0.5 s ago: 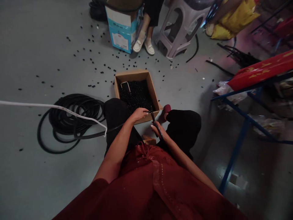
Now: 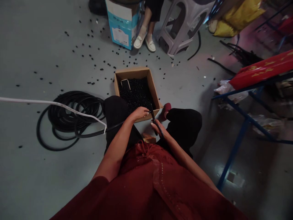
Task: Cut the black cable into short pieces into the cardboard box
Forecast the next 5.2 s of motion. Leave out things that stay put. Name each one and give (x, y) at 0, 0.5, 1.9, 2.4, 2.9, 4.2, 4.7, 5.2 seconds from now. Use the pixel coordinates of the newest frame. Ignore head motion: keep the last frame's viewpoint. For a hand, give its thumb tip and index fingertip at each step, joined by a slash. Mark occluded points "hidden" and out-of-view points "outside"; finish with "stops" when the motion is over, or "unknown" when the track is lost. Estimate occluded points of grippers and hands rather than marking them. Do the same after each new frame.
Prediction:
black scissors: (155, 122) (153, 117) (152, 114) (153, 110) (156, 108) (154, 120) (152, 118) hidden
coiled black cable: (73, 116) (71, 116) (67, 113) (65, 113) (65, 116) (72, 116) stops
left hand: (147, 114)/(150, 113) (146, 111)/(148, 110) (143, 108)/(144, 106) (147, 113)/(149, 108) (146, 114)/(148, 112) (148, 114)/(149, 113) (145, 110)/(146, 112) (144, 110)/(144, 108)
right hand: (151, 124)/(150, 120) (151, 121)/(150, 119) (149, 116)/(149, 115) (149, 108)/(151, 107) (150, 107)/(153, 105) (151, 125)/(152, 123) (150, 120)/(151, 121) unknown

